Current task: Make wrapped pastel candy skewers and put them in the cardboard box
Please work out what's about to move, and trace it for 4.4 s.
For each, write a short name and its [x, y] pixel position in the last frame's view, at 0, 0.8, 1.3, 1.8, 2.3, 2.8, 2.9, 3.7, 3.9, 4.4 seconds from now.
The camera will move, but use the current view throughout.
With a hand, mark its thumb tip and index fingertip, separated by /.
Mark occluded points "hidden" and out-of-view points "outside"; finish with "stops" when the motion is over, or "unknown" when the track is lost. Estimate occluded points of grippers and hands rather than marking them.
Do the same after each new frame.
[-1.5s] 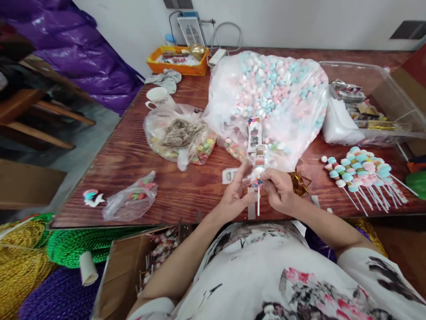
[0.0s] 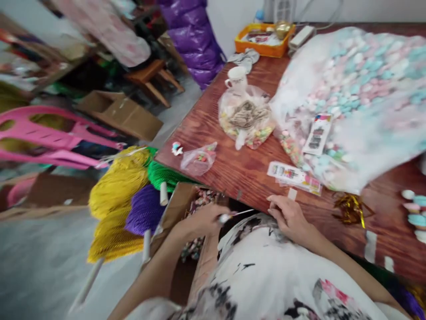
left hand: [222, 224]/[227, 225] [293, 176]/[293, 178] [294, 178]/[297, 177] [300, 173]/[293, 176] [297, 177]/[295, 177] [299, 174]/[293, 174] [299, 174]/[294, 174] stops
right hand: [272, 210]/[266, 205] [399, 238]/[388, 233] outside outside outside outside outside outside outside outside

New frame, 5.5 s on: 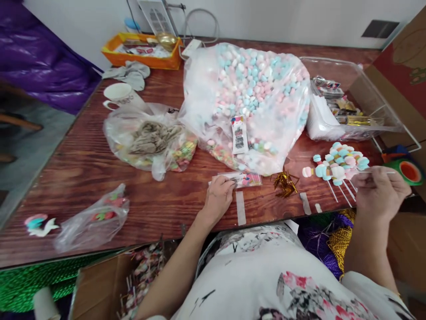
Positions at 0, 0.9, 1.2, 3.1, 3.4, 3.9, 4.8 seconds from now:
pastel candy skewer: hidden [247, 172] [239, 170] hidden [255, 186] [250, 198] [237, 205]
clear printed candy wrapper: [233, 180] [234, 171] [229, 172] [237, 184] [244, 190] [244, 201] [236, 208]
left hand: [234, 185]/[236, 186] [232, 169]/[230, 174] [229, 172]/[226, 178] [238, 189]/[237, 194] [238, 195]/[238, 197] [261, 216]/[252, 208] [242, 195]/[245, 199]
right hand: [369, 168]/[368, 176] [255, 185]/[258, 194] [242, 179]/[249, 185] unknown

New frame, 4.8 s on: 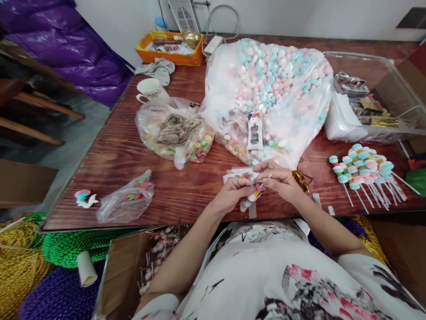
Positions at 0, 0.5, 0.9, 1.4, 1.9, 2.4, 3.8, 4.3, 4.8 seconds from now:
pastel candy skewer: [252, 196] [254, 184] [256, 197] [257, 215] [258, 208] [243, 215] [248, 207] [252, 203] [254, 204]
clear printed candy wrapper: [250, 199] [254, 184] [256, 197] [257, 215] [250, 215] [243, 215] [248, 207] [252, 203] [254, 204]
gold twist tie: hidden hidden hidden hidden hidden hidden [309, 173] [324, 182] [341, 195]
left hand: [257, 188]/[258, 192] [253, 180]/[252, 181] [255, 189]/[258, 197] [264, 194]/[264, 198] [269, 206]/[261, 212] [256, 206]/[249, 214] [257, 196]/[254, 194] [259, 193]/[256, 190] [263, 194]/[259, 190]
right hand: [263, 182]/[255, 184] [256, 187]/[256, 184] [260, 187]/[258, 186] [267, 184]/[262, 183] [270, 197]/[272, 201] [261, 205]/[254, 205] [311, 174]/[310, 178] [333, 175]/[334, 171] [343, 195]/[336, 195]

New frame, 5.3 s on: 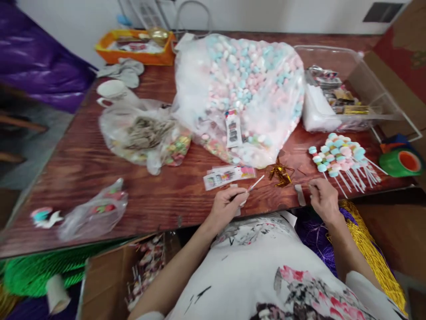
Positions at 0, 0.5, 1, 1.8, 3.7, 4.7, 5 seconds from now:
pastel candy skewer: [241, 201] [234, 197] [239, 195] [224, 238] [213, 187] hidden hidden
clear printed candy wrapper: [240, 204] [233, 199] [238, 197] [224, 238] [213, 187] hidden hidden
gold twist tie: [297, 186] [272, 188] [244, 191] [246, 236] hidden hidden hidden
left hand: [247, 195]/[249, 196] [238, 198]/[241, 201] [242, 193]/[244, 199] [246, 238]/[246, 236] [208, 202]/[220, 189] [227, 175]/[229, 177] [230, 178]/[231, 176]
right hand: [309, 185]/[306, 187] [244, 196]/[235, 195] [245, 194]/[248, 196] [259, 238]/[254, 245] [216, 202]/[222, 196] [304, 178]/[300, 181] [349, 168]/[346, 166]

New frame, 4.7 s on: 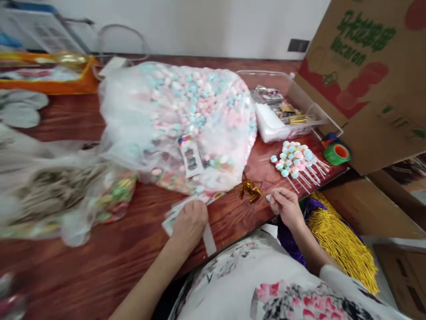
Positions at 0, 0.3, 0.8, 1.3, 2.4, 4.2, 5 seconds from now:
pastel candy skewer: hidden hidden hidden [290, 184] [224, 215] [219, 227] [214, 240]
clear printed candy wrapper: hidden hidden [199, 200] [201, 202] [207, 224] [210, 236] [213, 242]
left hand: [199, 210]/[202, 211] [203, 212]/[204, 209] [200, 211]/[206, 206] [203, 209]/[205, 208] [205, 226]/[207, 226] [231, 243]/[222, 236] [233, 253]/[222, 249]
right hand: [277, 192]/[274, 195] [311, 172]/[308, 170] [312, 161]/[310, 159] [302, 174]/[300, 179] [254, 198]/[251, 199] [239, 204]/[240, 212] [235, 228]/[229, 234]

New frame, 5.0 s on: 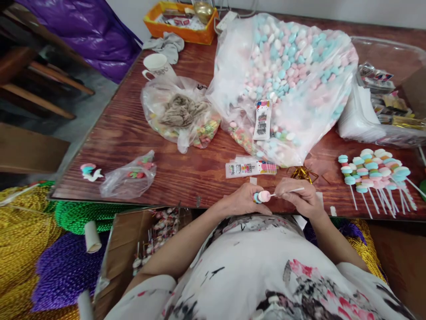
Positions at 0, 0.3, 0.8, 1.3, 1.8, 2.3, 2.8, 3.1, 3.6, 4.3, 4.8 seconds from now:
pastel candy skewer: [262, 196] [263, 195] [260, 192] [258, 189] [251, 201] [258, 197] [248, 205] [242, 216] [265, 191] [256, 193] [247, 189]
clear printed candy wrapper: [257, 197] [261, 196] [259, 192] [258, 189] [251, 201] [258, 197] [248, 205] [242, 216] [265, 191] [256, 193] [247, 189]
gold twist tie: hidden hidden hidden hidden hidden hidden hidden hidden hidden [278, 180] [248, 180]
left hand: [272, 215]/[261, 207] [277, 211]/[268, 204] [273, 206]/[261, 204] [274, 201]/[269, 193] [261, 184]/[260, 189] [261, 178]/[263, 185] [258, 187]/[255, 191] [262, 210]/[251, 216] [260, 193]/[265, 192] [266, 184]/[266, 185] [252, 186]/[251, 194]
right hand: [285, 197]/[280, 199] [273, 193]/[269, 197] [272, 180]/[271, 184] [268, 178]/[270, 186] [268, 178]/[265, 184] [268, 180]/[262, 179] [262, 182]/[253, 177] [264, 199]/[262, 202] [294, 184]/[288, 184] [287, 188]/[279, 185] [259, 188]/[250, 182]

